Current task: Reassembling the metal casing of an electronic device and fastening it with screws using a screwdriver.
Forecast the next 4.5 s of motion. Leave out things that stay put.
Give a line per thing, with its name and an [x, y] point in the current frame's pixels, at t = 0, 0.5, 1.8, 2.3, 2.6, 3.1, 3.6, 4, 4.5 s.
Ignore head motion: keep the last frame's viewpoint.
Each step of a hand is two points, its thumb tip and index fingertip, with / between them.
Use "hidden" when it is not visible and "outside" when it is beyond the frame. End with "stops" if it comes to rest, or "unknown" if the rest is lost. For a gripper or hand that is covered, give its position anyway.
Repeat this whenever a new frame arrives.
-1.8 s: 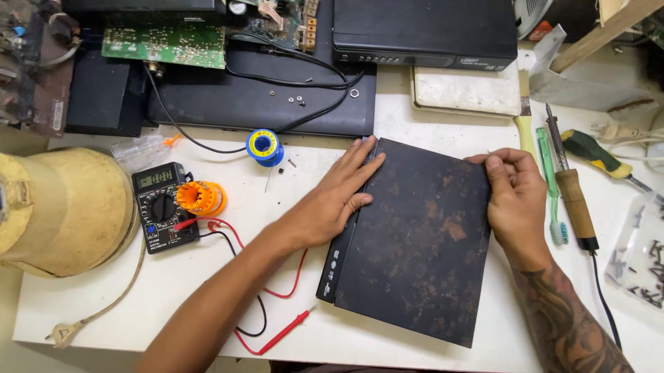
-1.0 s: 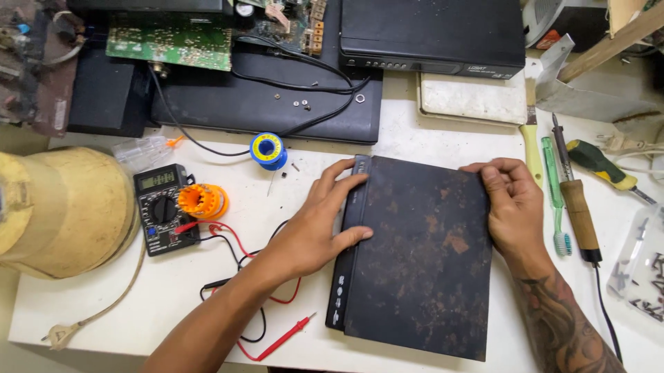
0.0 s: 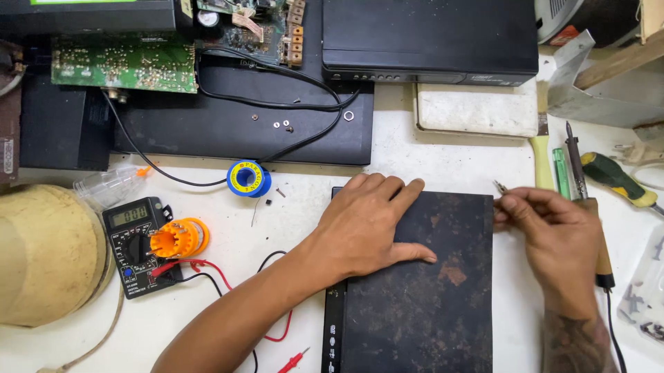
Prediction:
black DVD player with rusty metal cover: [411, 285] [409, 286] [385, 297] [348, 291] [352, 294] [350, 282] [353, 281] [354, 282] [348, 284]
small red screwdriver: [513, 199] [496, 194] [517, 221] stops
left hand: [436, 262]/[420, 185] [418, 249]/[406, 192] [325, 300]/[310, 244] [289, 288]/[278, 251] [316, 266]/[297, 219] [390, 230]/[376, 177] [388, 230]/[373, 184] [390, 231]/[377, 183] [397, 250]/[400, 181]
right hand: [503, 201]/[505, 192] [489, 202]/[492, 188] [474, 218]/[471, 208] [434, 215]/[429, 201] [451, 191]/[449, 178] [430, 189]/[428, 178] [431, 191]/[431, 179] [428, 193]/[429, 183] [421, 197]/[424, 186]

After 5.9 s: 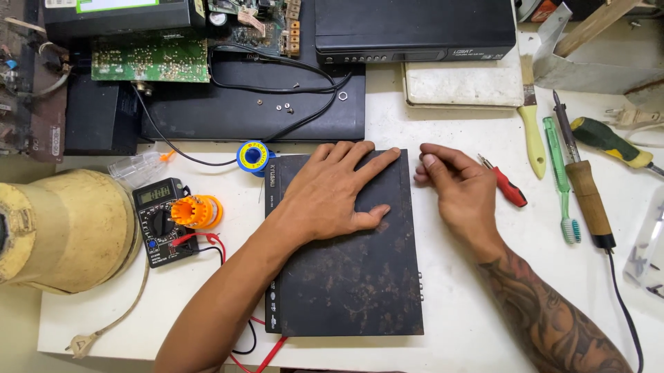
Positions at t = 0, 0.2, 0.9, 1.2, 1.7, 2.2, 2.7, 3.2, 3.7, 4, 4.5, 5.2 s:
black DVD player with rusty metal cover: [343, 242] [343, 242] [335, 247] [335, 250] [344, 242] [372, 230] [381, 246] [383, 235] [377, 248] stops
left hand: [386, 211]/[396, 151] [387, 211]/[397, 150] [355, 198]/[333, 152] [286, 298]/[267, 269] [292, 282]/[273, 224] [298, 198]/[268, 170] [318, 183]/[296, 147] [317, 202]/[294, 158] [387, 307]/[409, 276] stops
right hand: [429, 158]/[425, 145] [422, 156]/[424, 145] [424, 141]/[420, 132] [408, 146]/[402, 141] [450, 161]/[448, 155] [493, 235]/[493, 224] [491, 284]/[491, 269] [484, 268]/[488, 253] [499, 276]/[504, 265] [485, 311]/[486, 302] [479, 302]/[480, 301] [486, 299]/[481, 300]

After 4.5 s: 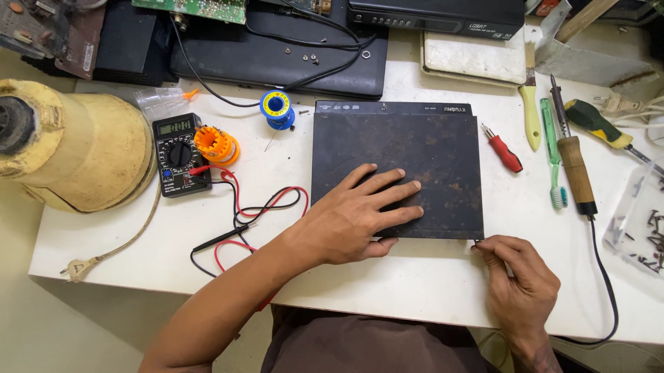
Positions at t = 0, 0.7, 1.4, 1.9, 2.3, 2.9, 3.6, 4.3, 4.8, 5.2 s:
black DVD player with rusty metal cover: [396, 169] [396, 170] [395, 170] [395, 170] [395, 169] [397, 169] [397, 167] [400, 169] [407, 165] [430, 73]
left hand: [395, 240]/[418, 212] [395, 241]/[418, 212] [395, 241]/[418, 212] [395, 242]/[418, 211] [394, 241]/[418, 212] [372, 183]/[366, 153] [351, 187]/[315, 135] [346, 177]/[312, 127] [349, 179]/[316, 117] [362, 77]/[320, 26]
right hand: [480, 246]/[482, 243] [486, 244]/[482, 243] [488, 246]/[482, 243] [482, 245]/[478, 243] [483, 243]/[481, 242] [485, 246]/[480, 240] [483, 245]/[481, 240] [482, 179]/[474, 195] [472, 175]/[463, 187] [509, 78]/[519, 122]

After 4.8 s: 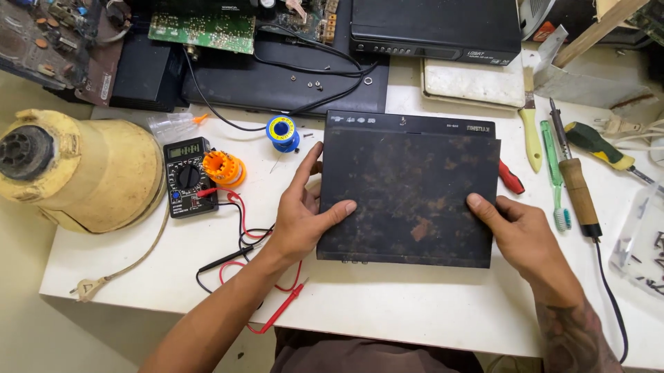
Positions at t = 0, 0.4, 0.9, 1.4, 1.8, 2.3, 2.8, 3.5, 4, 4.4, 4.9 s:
black DVD player with rusty metal cover: [407, 189] [427, 103] outside outside outside stops
small screw: hidden hidden hidden hidden hidden [501, 45] [489, 51] stops
left hand: [350, 203]/[318, 142] [362, 107]/[322, 57] outside outside outside [431, 28]/[446, 0] [431, 22]/outside [437, 35]/[482, 11] stops
right hand: [472, 197]/[464, 208] [505, 105]/[517, 146] outside outside outside [513, 41]/[516, 38] [507, 49]/[507, 46] [493, 55]/[498, 49] [487, 57]/[494, 49] stops

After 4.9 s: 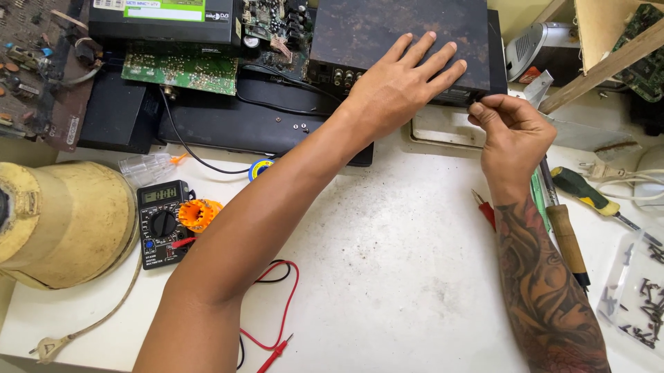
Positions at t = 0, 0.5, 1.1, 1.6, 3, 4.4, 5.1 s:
left hand: [422, 82]/[462, 64] [433, 80]/[463, 64] [430, 89]/[477, 67] [431, 87]/[477, 67] [433, 87]/[478, 66] [435, 88]/[486, 75] [437, 88]/[486, 75]

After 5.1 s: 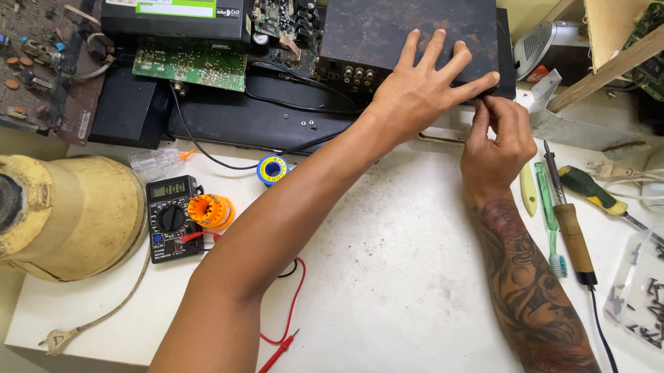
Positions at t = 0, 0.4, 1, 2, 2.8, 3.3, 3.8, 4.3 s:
small red screwdriver: hidden [489, 206] [495, 140] [484, 130] [482, 121] [483, 122] [485, 129] [479, 127]
right hand: [486, 101]/[485, 99] [483, 110]/[494, 122] [492, 145]/[493, 136] [481, 135]/[482, 130] [480, 122]/[478, 122] [482, 118]/[483, 127] [474, 122]/[484, 123] [466, 124]/[480, 127]

